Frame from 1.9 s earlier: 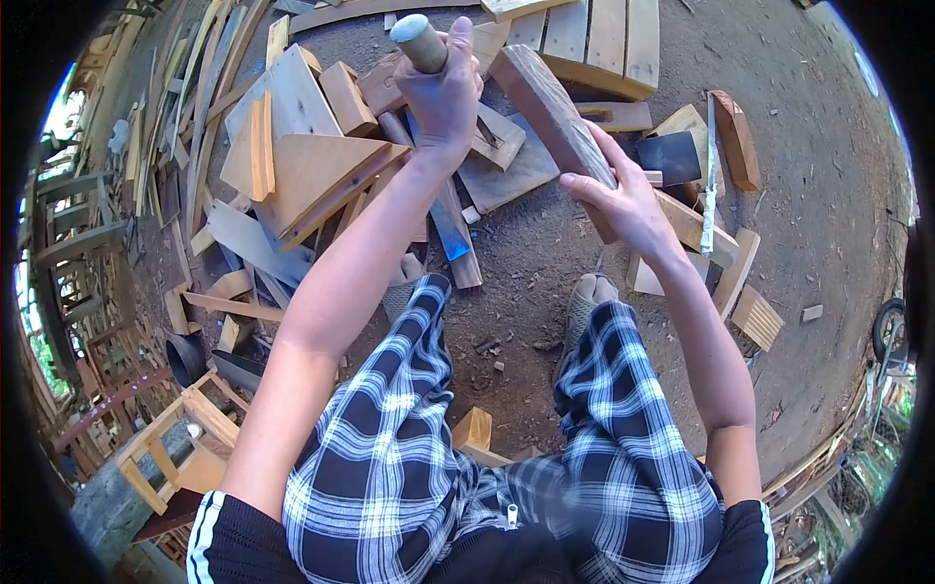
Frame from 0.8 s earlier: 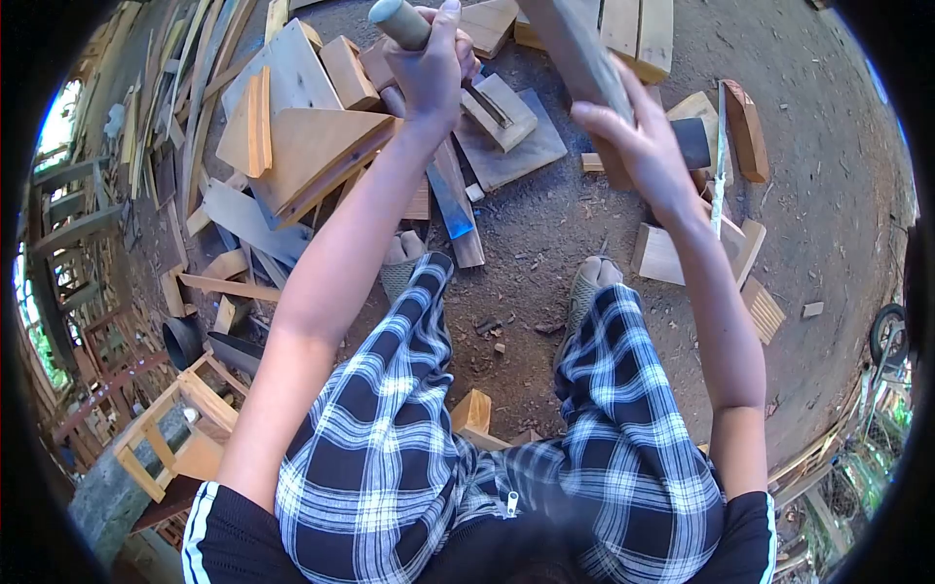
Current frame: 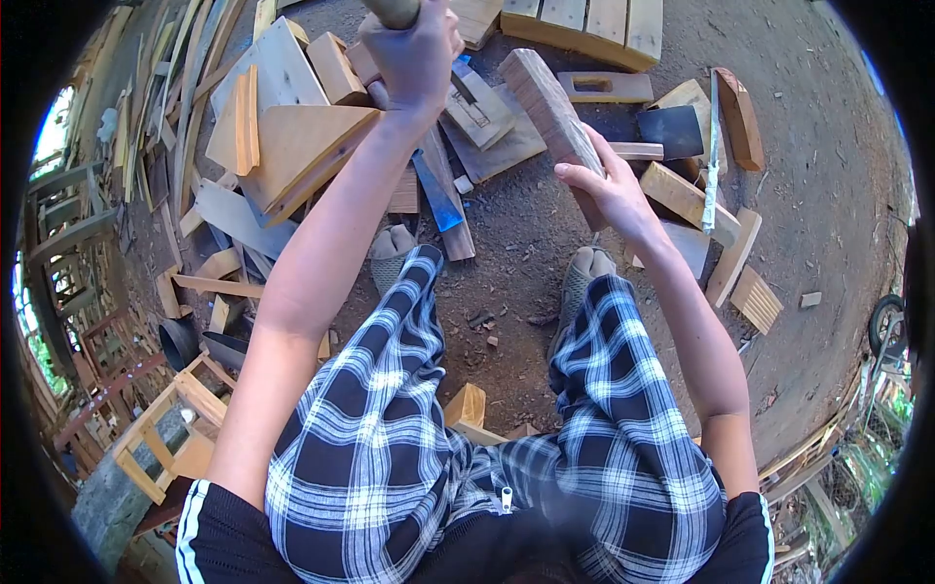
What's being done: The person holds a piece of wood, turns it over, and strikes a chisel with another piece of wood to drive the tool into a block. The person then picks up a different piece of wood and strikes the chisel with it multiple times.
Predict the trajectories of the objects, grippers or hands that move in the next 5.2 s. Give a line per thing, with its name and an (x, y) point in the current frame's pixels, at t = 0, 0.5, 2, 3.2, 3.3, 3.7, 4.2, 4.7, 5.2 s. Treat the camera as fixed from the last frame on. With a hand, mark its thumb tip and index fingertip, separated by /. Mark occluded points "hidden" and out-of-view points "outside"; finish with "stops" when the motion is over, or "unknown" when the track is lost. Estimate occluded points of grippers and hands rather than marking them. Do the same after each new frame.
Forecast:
wooden-handled chisel: (421, 41) (435, 34) (435, 38) (446, 42) (444, 41) (449, 50) (413, 45) (386, 53) (409, 46)
long dark wooden striking block: (560, 128) (563, 130) (566, 121) (571, 83) (591, 53) outside (536, 19) (528, 135) (543, 126)
left hand: outside outside/(455, 7) outside/(458, 6) outside/(469, 16) outside/(469, 21) (496, 23)/(483, 19) outside/(424, 8) outside/(385, 16) outside/(420, 20)
right hand: (560, 168)/(576, 124) (560, 167)/(577, 122) (566, 159)/(582, 115) (570, 125)/(589, 74) (580, 92)/(597, 31) (528, 51)/outside (518, 69)/outside (531, 172)/(537, 139) (547, 159)/(552, 132)

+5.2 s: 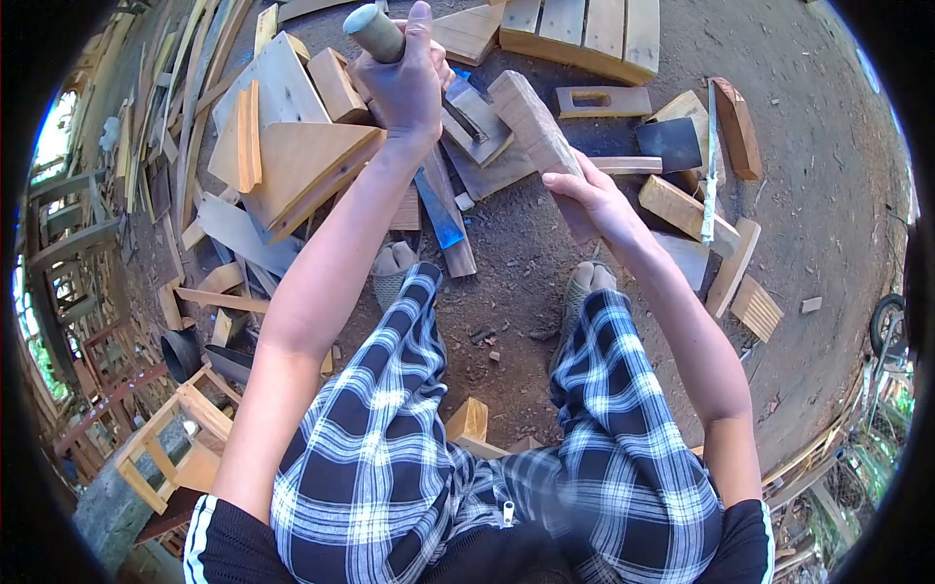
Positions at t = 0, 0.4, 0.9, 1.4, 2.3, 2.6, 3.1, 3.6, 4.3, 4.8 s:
wooden-handled chisel: (409, 66) (412, 63) (422, 94) (400, 73) (404, 59) (408, 58) (427, 56) (445, 62) (384, 60) (407, 64)
long dark wooden striking block: (542, 143) (548, 129) (380, 25) (491, 51) (556, 118) (551, 116) (552, 101) (454, 23) (566, 88) (556, 101)
left hand: (424, 8)/(420, 40) (428, 5)/(426, 37) (449, 34)/(439, 40) (417, 24)/(417, 38) outside/(406, 24) outside/(409, 22) outside/(440, 24) (489, 41)/(472, 43) outside/(387, 33) outside/(412, 29)
right hand: (546, 177)/(552, 148) (550, 162)/(558, 128) (479, 90)/outside (494, 115)/(503, 9) (557, 161)/(575, 109) (552, 160)/(572, 108) (557, 147)/(577, 88) (534, 90)/outside (558, 128)/(577, 61) (557, 149)/(577, 85)

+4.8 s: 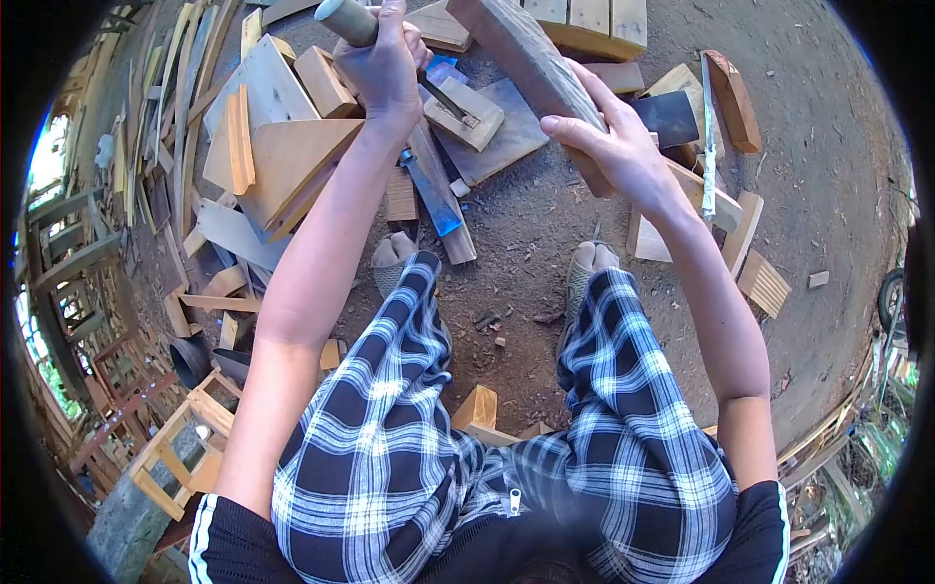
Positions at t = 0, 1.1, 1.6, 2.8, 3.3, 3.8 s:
wooden-handled chisel: (387, 54) hidden (360, 62) (397, 50) (438, 66) (394, 54)
long dark wooden striking block: (541, 79) (391, 35) (527, 82) (532, 88) (407, 4) (493, 10)
left hand: outside/(390, 19) (430, 28)/(434, 34) (346, 6)/(352, 36) outside/(398, 13) (485, 24)/(471, 37) (401, 4)/(406, 23)
right hand: (544, 126)/(562, 62) (481, 123)/outside (535, 131)/(550, 68) (539, 133)/(554, 77) (504, 66)/outside (505, 85)/outside

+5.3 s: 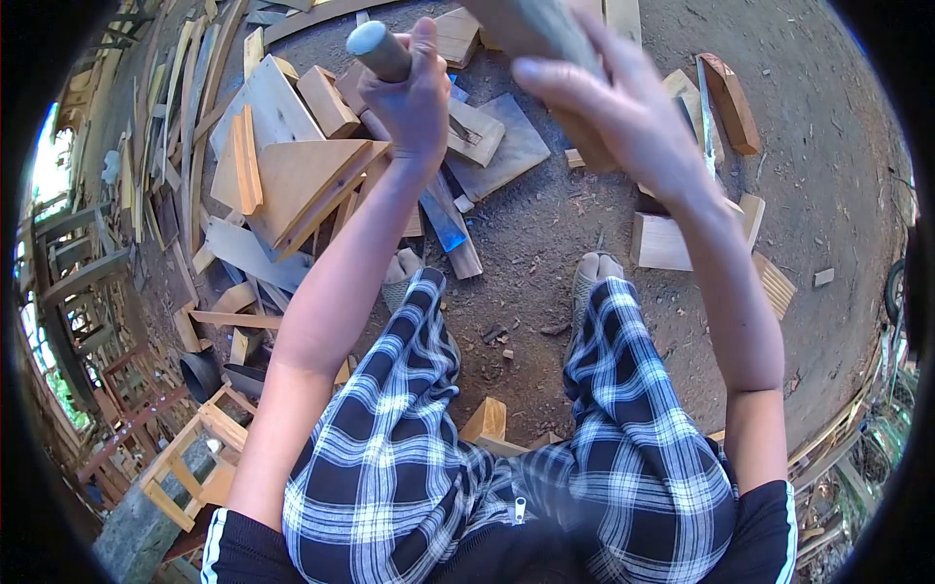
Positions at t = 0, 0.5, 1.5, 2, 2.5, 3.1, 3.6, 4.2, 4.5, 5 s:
wooden-handled chisel: (409, 82) (420, 88) (385, 68) (434, 79) (427, 82) (349, 85) (371, 87) (407, 98) (395, 90) (400, 69)
long dark wooden striking block: (548, 47) (498, 24) (515, 87) (536, 58) (517, 28) (551, 83) (538, 87) (470, 34) (432, 52) (543, 77)
left hand: (429, 23)/(422, 49) (462, 60)/(447, 62) (380, 7)/(379, 36) (452, 23)/(440, 43) (456, 52)/(447, 51) (328, 30)/(340, 64) (356, 27)/(366, 68) (420, 45)/(413, 62) (426, 56)/(414, 63) (420, 13)/(409, 49)
right hand: (529, 87)/(541, 8) (453, 103)/outside (524, 138)/(547, 68) (517, 95)/(544, 22) (510, 44)/outside (540, 113)/(554, 57) (536, 129)/(552, 75) (464, 60)/outside (432, 95)/outside (524, 107)/(538, 50)

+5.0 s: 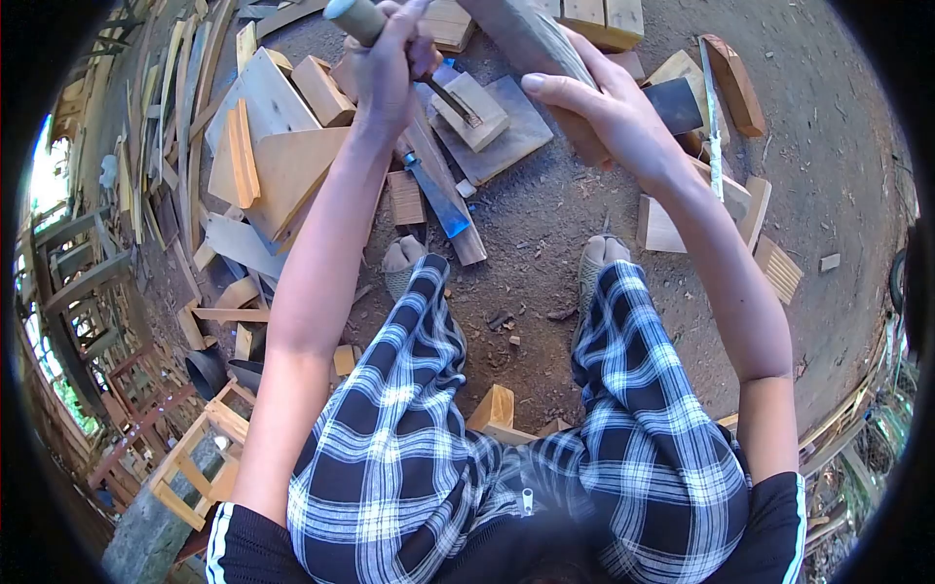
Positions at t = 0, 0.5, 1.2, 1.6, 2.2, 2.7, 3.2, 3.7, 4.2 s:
wooden-handled chisel: (394, 53) (400, 55) (425, 55) (423, 57) (391, 50) (416, 49) (421, 50) (420, 52) (451, 78)
long dark wooden striking block: (544, 55) (555, 68) (619, 38) outside (546, 46) (544, 61) (542, 51) (544, 56) outside
left hand: outside/(403, 32) outside/(404, 25) (457, 7)/(444, 33) (451, 30)/(453, 31) outside/(402, 29) outside/(436, 29) (451, 3)/(440, 33) (449, 5)/(439, 30) (491, 35)/(484, 61)
right hand: (525, 86)/(537, 29) (554, 102)/(564, 54) outside (490, 54)/outside (558, 101)/(576, 40) (552, 114)/(573, 54) (552, 103)/(573, 44) (552, 110)/(573, 49) outside

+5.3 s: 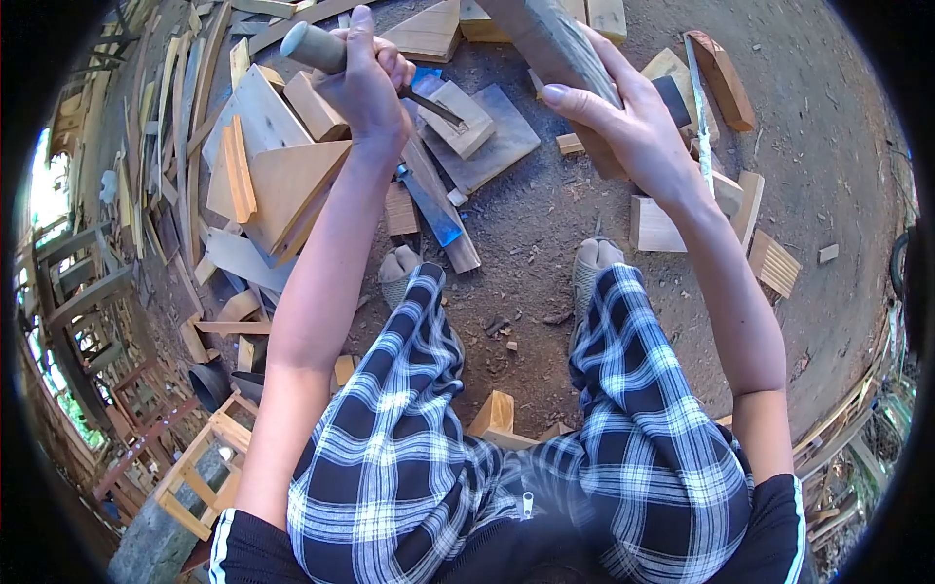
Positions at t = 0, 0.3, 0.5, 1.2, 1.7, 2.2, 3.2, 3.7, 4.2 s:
wooden-handled chisel: (362, 72) (384, 67) (389, 66) (419, 79) (408, 69) (354, 76) (405, 67) (409, 73) (366, 77)
long dark wooden striking block: (562, 61) (555, 67) (551, 67) (389, 19) (511, 30) (512, 61) (517, 54) (386, 17) (500, 56)
left hand: (362, 13)/(366, 50) (390, 10)/(390, 46) (400, 9)/(393, 39) (461, 41)/(456, 47) (435, 25)/(425, 42) (354, 20)/(354, 48) (428, 20)/(427, 50) (445, 45)/(443, 45) (368, 25)/(373, 49)
right hand: (549, 97)/(562, 32) (544, 104)/(562, 35) (542, 111)/(567, 39) (503, 76)/outside (510, 82)/outside (526, 120)/(542, 50) (528, 105)/(546, 40) (461, 84)/outside (498, 112)/(520, 27)

